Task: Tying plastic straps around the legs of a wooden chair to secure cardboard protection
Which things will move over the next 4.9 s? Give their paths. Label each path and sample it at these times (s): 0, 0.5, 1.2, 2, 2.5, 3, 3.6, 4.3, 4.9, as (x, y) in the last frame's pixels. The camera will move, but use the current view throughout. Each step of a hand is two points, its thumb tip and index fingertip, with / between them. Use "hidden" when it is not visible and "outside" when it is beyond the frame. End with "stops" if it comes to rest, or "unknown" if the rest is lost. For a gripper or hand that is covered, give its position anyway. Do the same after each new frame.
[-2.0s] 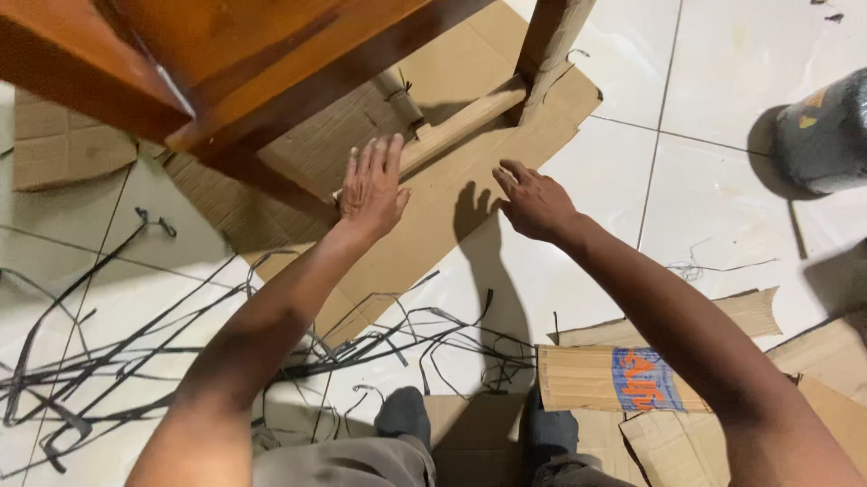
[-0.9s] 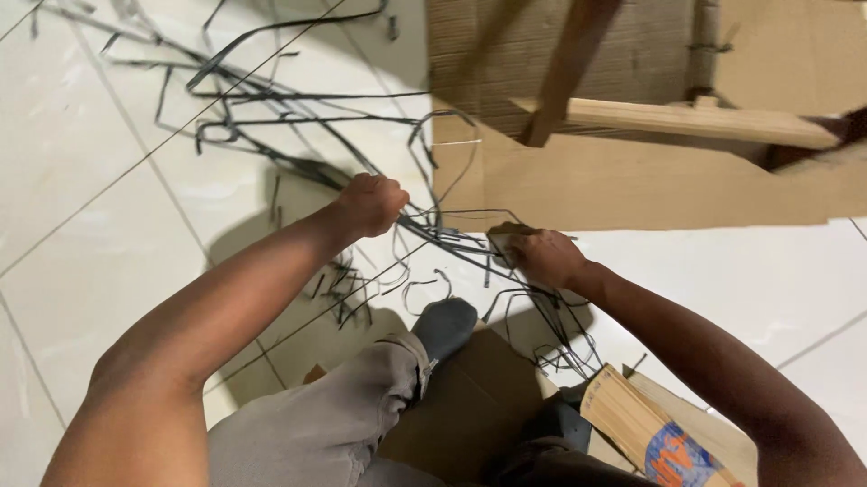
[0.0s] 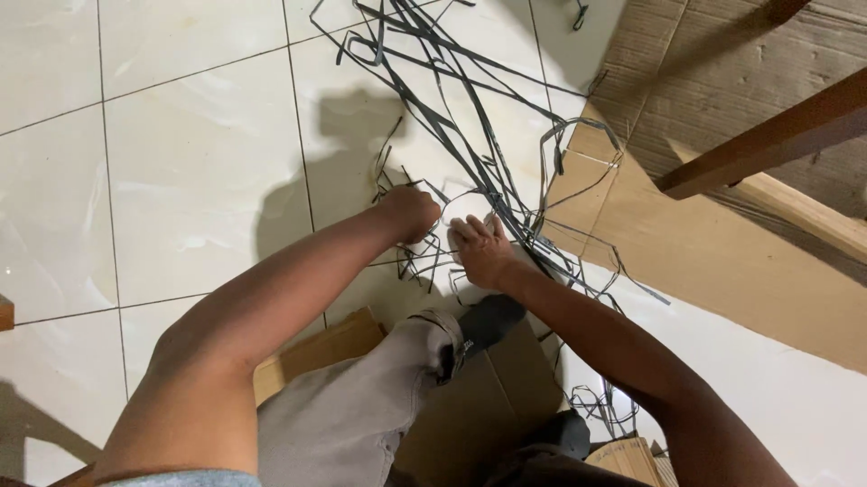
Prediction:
short black plastic strap: hidden (534, 207) (711, 238) outside outside outside outside outside outside
left hand: (419, 223)/(419, 223) (516, 201)/(515, 208) (688, 231)/(668, 239) outside outside outside outside outside outside
right hand: (460, 257)/(451, 232) (574, 222)/(563, 213) (754, 237)/(732, 225) outside outside outside outside outside outside

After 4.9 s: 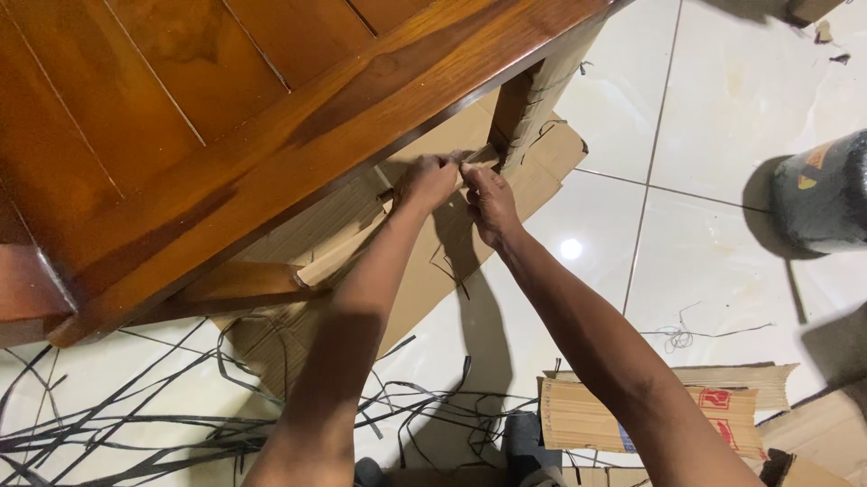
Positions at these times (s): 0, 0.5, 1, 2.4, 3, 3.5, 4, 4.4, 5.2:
short black plastic strap: (463, 203) (460, 202) (467, 197) (468, 191) (468, 190) (476, 179) (472, 167) (464, 153) (466, 155)
left hand: (456, 160)/(454, 175) (436, 141)/(443, 149) (453, 149)/(456, 156) (461, 155)/(457, 157) (453, 155)/(456, 157) (465, 152)/(464, 153) (462, 158)/(461, 163) (455, 159)/(458, 167) (453, 160)/(462, 154)
right hand: (462, 168)/(474, 180) (462, 166)/(479, 178) (478, 169)/(490, 178) (467, 184)/(470, 173) (465, 185)/(467, 174) (480, 187)/(478, 192) (477, 163)/(474, 177) (467, 139)/(471, 146) (468, 133)/(469, 162)

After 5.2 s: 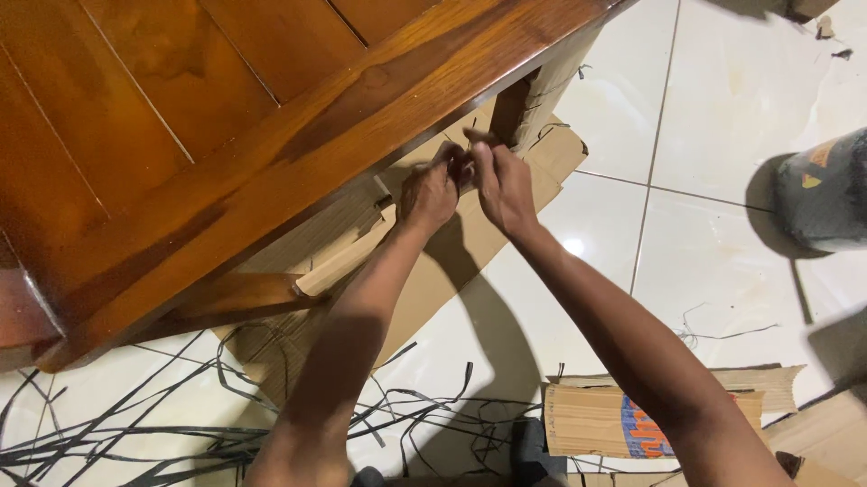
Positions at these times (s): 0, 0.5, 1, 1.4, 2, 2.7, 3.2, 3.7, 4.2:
short black plastic strap: (465, 158) (468, 173) (471, 176) (471, 178) (469, 182) (469, 176) (476, 177) (482, 183) (487, 183)
left hand: (451, 163)/(460, 157) (456, 157)/(455, 160) (456, 151)/(456, 155) (462, 151)/(459, 157) (455, 159)/(461, 158) (459, 146)/(458, 152) (467, 153)/(464, 156) (485, 160)/(478, 153) (477, 176)/(483, 162)
right hand: (467, 137)/(468, 165) (468, 198)/(475, 186) (466, 191)/(468, 192) (474, 195)/(474, 198) (472, 201)/(474, 202) (481, 189)/(484, 187) (487, 195)/(488, 194) (490, 201)/(494, 199) (492, 197)/(499, 195)

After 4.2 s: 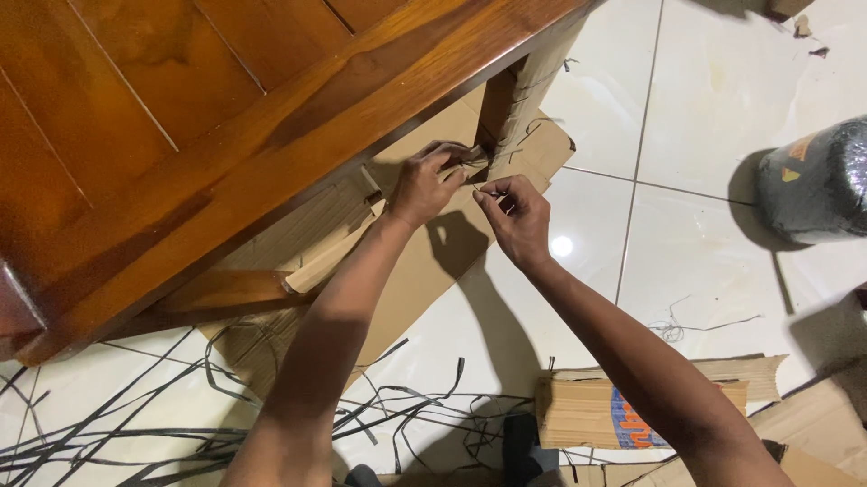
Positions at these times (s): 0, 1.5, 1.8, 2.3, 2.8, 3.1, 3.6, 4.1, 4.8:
short black plastic strap: (471, 179) (469, 161) (468, 168) (466, 163) (461, 166) (462, 166) (461, 167) (457, 169) (464, 162)
left hand: (462, 173)/(467, 158) (458, 168)/(462, 168) (459, 161)/(460, 163) (461, 159)/(459, 161) (444, 151)/(441, 154) (445, 145)/(445, 149) (436, 141)/(438, 148) (450, 151)/(445, 158) (460, 170)/(465, 161)
right hand: (477, 192)/(483, 191) (474, 175)/(475, 169) (475, 166)/(476, 174) (470, 160)/(472, 169) (472, 177)/(476, 183) (471, 181)/(473, 187) (472, 182)/(472, 190) (467, 170)/(464, 169) (466, 164)/(468, 172)

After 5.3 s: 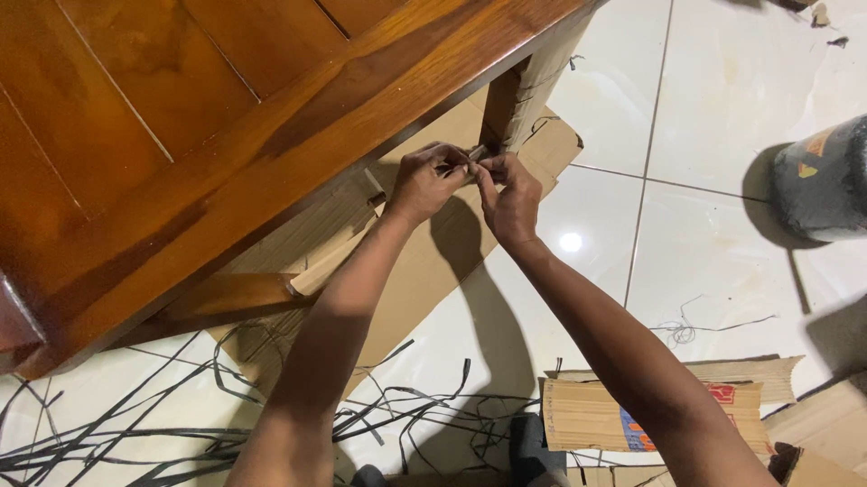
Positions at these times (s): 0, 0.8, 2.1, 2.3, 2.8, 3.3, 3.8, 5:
left hand: (460, 169)/(463, 165) (462, 163)/(465, 164) (452, 160)/(454, 158) (452, 159)/(454, 157) (457, 157)/(459, 158) (460, 164)/(461, 161) (426, 225)/(442, 199) outside
right hand: (475, 164)/(483, 167) (475, 169)/(473, 167) (476, 174)/(477, 180) (477, 180)/(476, 186) (472, 188)/(469, 193) (465, 204)/(469, 204) (446, 268)/(448, 264) (283, 439)/(282, 426)

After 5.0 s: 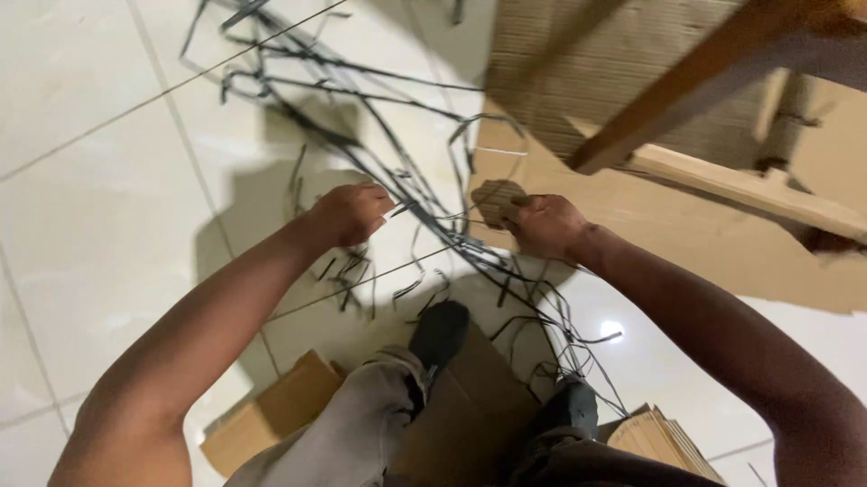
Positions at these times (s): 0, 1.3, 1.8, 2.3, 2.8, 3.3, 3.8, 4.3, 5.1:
short black plastic strap: hidden (367, 227) (412, 187) (487, 190) (622, 190) (822, 304) (779, 221) (826, 184) (840, 175)
left hand: (383, 218)/(384, 211) (355, 227)/(355, 206) (377, 191)/(378, 195) (451, 182)/(450, 188) (609, 187)/(592, 190) (795, 176)/(802, 174) (843, 162)/(857, 146) (836, 173)/(854, 140) outside/(841, 145)
right hand: (507, 226)/(508, 216) (382, 220)/(374, 222) (446, 186)/(447, 189) (529, 176)/(525, 183) (632, 190)/(633, 197) (841, 260)/(832, 273) (814, 192)/(811, 204) outside/(855, 175) outside/(861, 193)

